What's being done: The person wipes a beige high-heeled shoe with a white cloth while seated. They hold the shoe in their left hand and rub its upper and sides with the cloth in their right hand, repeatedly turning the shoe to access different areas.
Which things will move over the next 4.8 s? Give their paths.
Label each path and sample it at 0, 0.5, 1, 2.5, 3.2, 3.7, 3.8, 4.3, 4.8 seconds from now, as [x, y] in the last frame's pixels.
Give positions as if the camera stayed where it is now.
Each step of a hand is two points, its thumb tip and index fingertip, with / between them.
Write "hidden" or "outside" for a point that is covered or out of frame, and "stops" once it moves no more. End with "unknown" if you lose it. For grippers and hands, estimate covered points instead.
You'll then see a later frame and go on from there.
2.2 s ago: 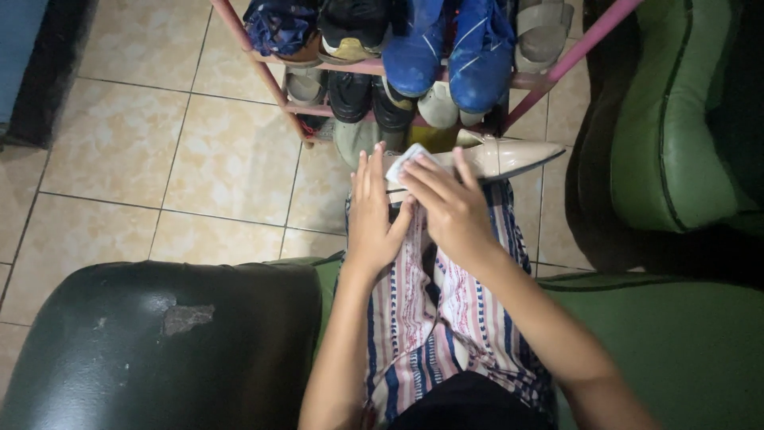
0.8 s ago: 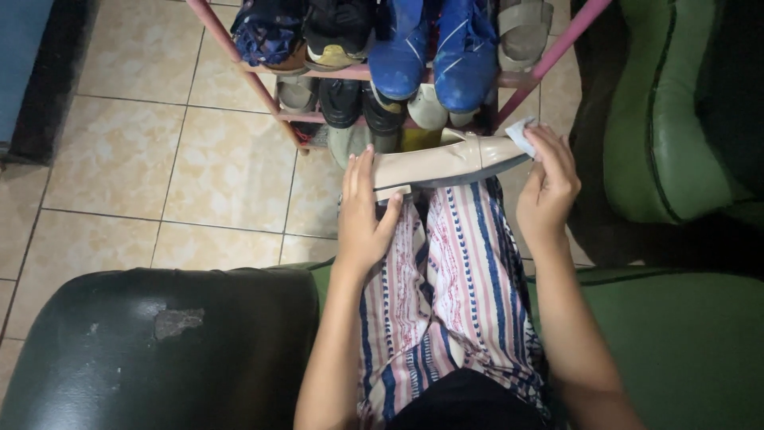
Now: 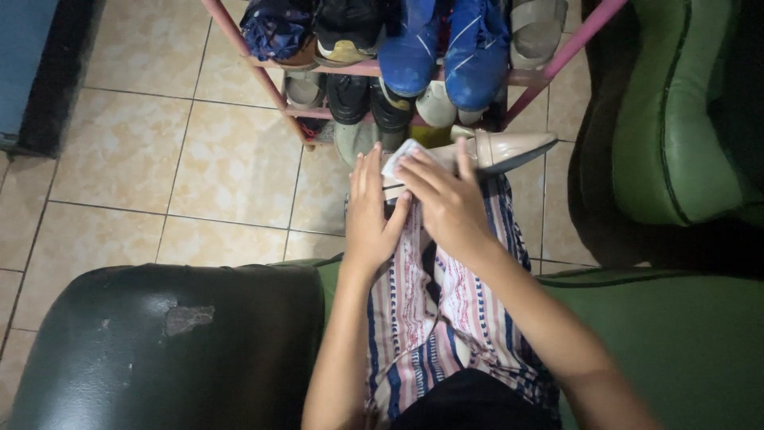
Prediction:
white cloth: [405, 161] [523, 136] [403, 160] [476, 142] [475, 143] [507, 136] [520, 135] [545, 136] [533, 137]
right hand: [415, 187]/[396, 171] [542, 156]/[521, 135] [406, 183]/[391, 165] [492, 166]/[467, 152] [488, 170]/[464, 152] [527, 156]/[504, 137] [540, 153]/[521, 133] [561, 149]/[552, 126] [549, 158]/[532, 135]

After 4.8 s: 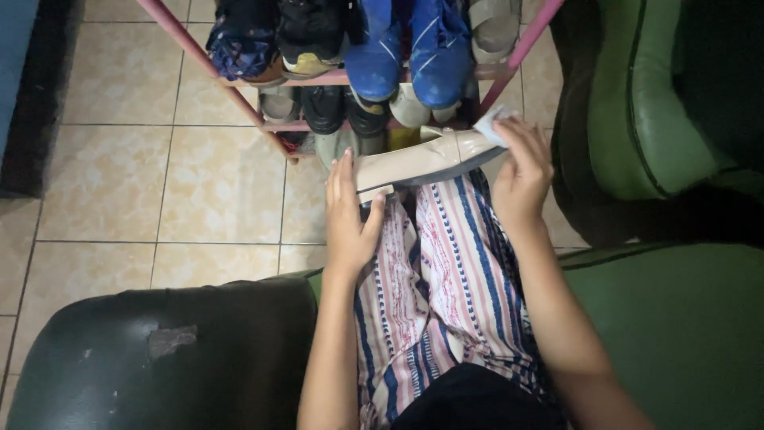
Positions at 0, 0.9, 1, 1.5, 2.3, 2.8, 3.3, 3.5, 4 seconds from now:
beige heeled shoe: [426, 160] [466, 148] [457, 153] [428, 159] [427, 157] [426, 159] [426, 158] [426, 157] [435, 155]
white cloth: [493, 127] [437, 147] [466, 139] [463, 133] [461, 133] [470, 129] [485, 125] [492, 123] [386, 159]
left hand: [384, 197]/[350, 150] [409, 188]/[385, 145] [409, 188]/[385, 145] [382, 194]/[355, 150] [378, 191]/[354, 150] [378, 195]/[353, 153] stops
right hand: [511, 145]/[491, 125] [443, 172]/[427, 159] [476, 163]/[456, 151] [482, 149]/[458, 135] [482, 154]/[457, 144] [488, 148]/[464, 137] [503, 137]/[483, 127] [512, 132]/[494, 120] [400, 180]/[379, 168]

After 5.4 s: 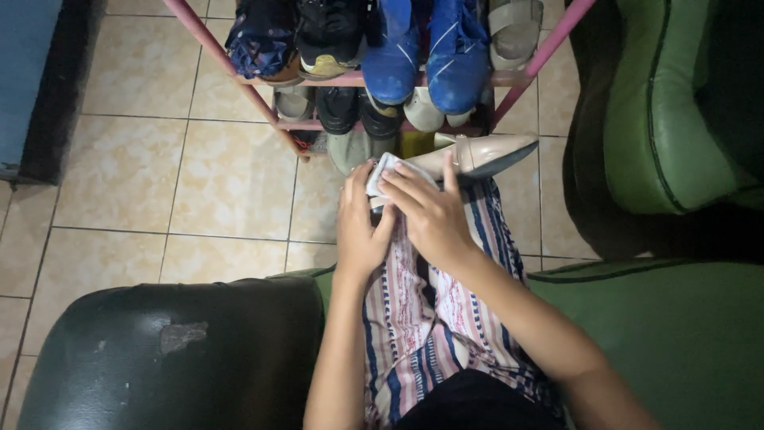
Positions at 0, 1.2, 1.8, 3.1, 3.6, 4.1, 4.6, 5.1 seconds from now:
beige heeled shoe: [451, 162] [441, 169] [445, 169] [442, 170] [442, 170] [438, 167] [441, 168] [441, 174]
white cloth: [387, 176] [503, 139] [495, 143] [473, 154] [518, 144] [490, 139] [471, 146] [512, 146]
right hand: [398, 198]/[380, 184] [520, 156]/[503, 141] [518, 161]/[494, 151] [495, 173]/[472, 163] [532, 163]/[519, 145] [509, 157]/[490, 140] [493, 159]/[468, 150] [528, 160]/[513, 146]

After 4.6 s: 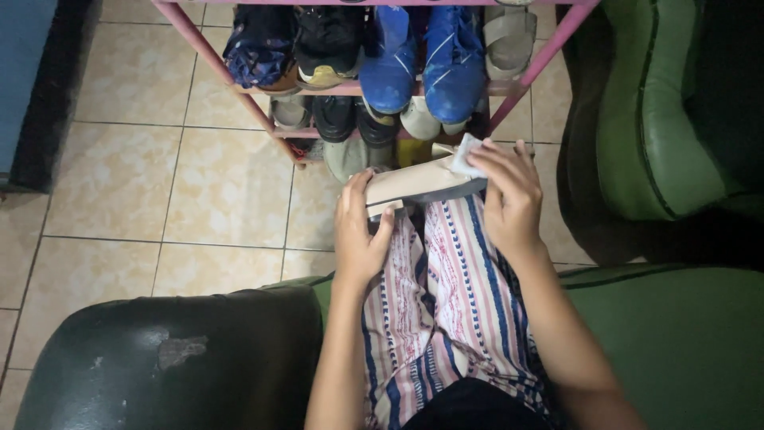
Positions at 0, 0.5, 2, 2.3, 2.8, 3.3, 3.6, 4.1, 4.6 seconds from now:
beige heeled shoe: [439, 178] [439, 183] [459, 178] [448, 178] stops
white cloth: [469, 156] [509, 156] [494, 162] [505, 151] [475, 159] [475, 159] [500, 145] [519, 142] [461, 168]
left hand: [391, 211]/[371, 171] [389, 214]/[371, 174] [401, 211]/[387, 171] [399, 208]/[386, 171] [393, 209]/[377, 173] stops
right hand: [491, 169]/[466, 160] [525, 170]/[510, 156] [508, 182]/[487, 167] [524, 166]/[505, 149] [498, 178]/[473, 167] [493, 178]/[472, 167] [517, 161]/[499, 145] [528, 158]/[523, 143] [467, 196]/[456, 181]

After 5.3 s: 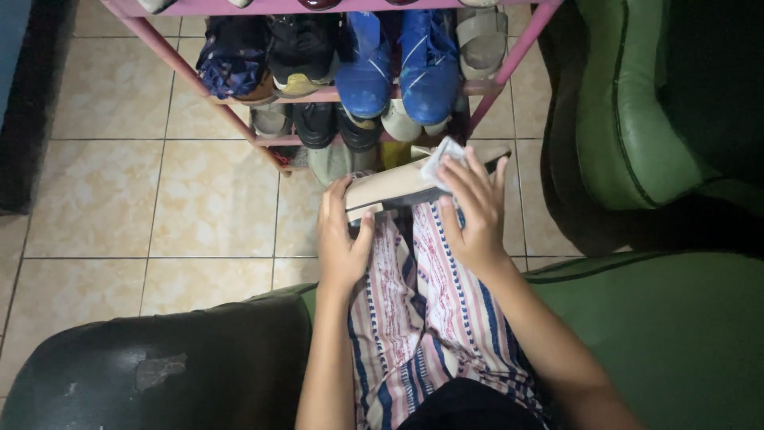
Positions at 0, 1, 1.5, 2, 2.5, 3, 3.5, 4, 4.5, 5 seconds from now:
white cloth: [443, 162] [464, 160] [435, 171] [464, 147] [468, 157] [437, 162] [489, 147] [433, 161] [501, 139] [415, 172]
right hand: [442, 197]/[436, 173] [461, 190]/[462, 162] [429, 205]/[425, 180] [463, 171]/[464, 146] [471, 182]/[466, 161] [435, 192]/[433, 172] [486, 160]/[490, 137] [440, 187]/[431, 171] [509, 157]/[506, 136] [423, 198]/[410, 186]

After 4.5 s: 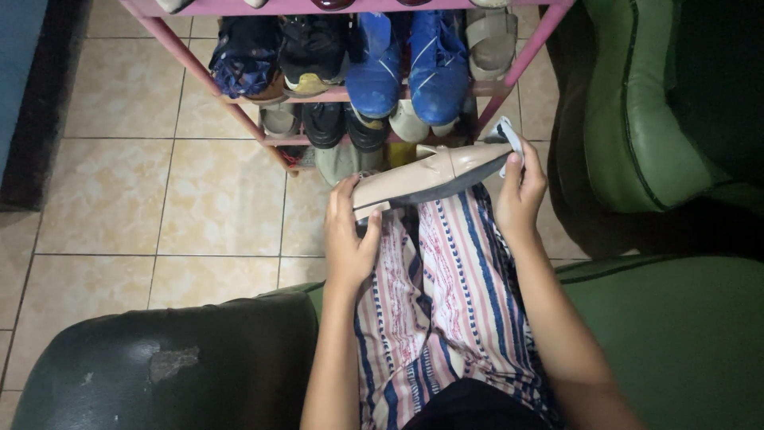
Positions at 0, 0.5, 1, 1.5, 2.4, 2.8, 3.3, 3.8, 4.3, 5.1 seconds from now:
beige heeled shoe: [427, 177] [433, 178] [427, 179] [432, 178] [445, 178] [447, 177] [445, 176] [440, 179] [437, 176] [433, 179]
white cloth: [509, 139] [423, 171] [489, 144] [500, 147] [482, 151] [466, 155] [461, 154] [456, 159] [449, 156] [488, 152]
left hand: [377, 211]/[358, 176] [377, 211]/[361, 174] [376, 211]/[360, 175] [384, 212]/[368, 175] [398, 212]/[385, 175] [394, 208]/[380, 173] [393, 207]/[378, 171] [389, 211]/[372, 175] stops
right hand: [516, 157]/[514, 136] [430, 197]/[417, 185] [506, 155]/[494, 143] [512, 161]/[502, 143] [489, 170]/[480, 154] [462, 182]/[460, 161] [459, 182]/[455, 160] [456, 184]/[449, 163] [451, 181]/[444, 162] [498, 171]/[488, 158]

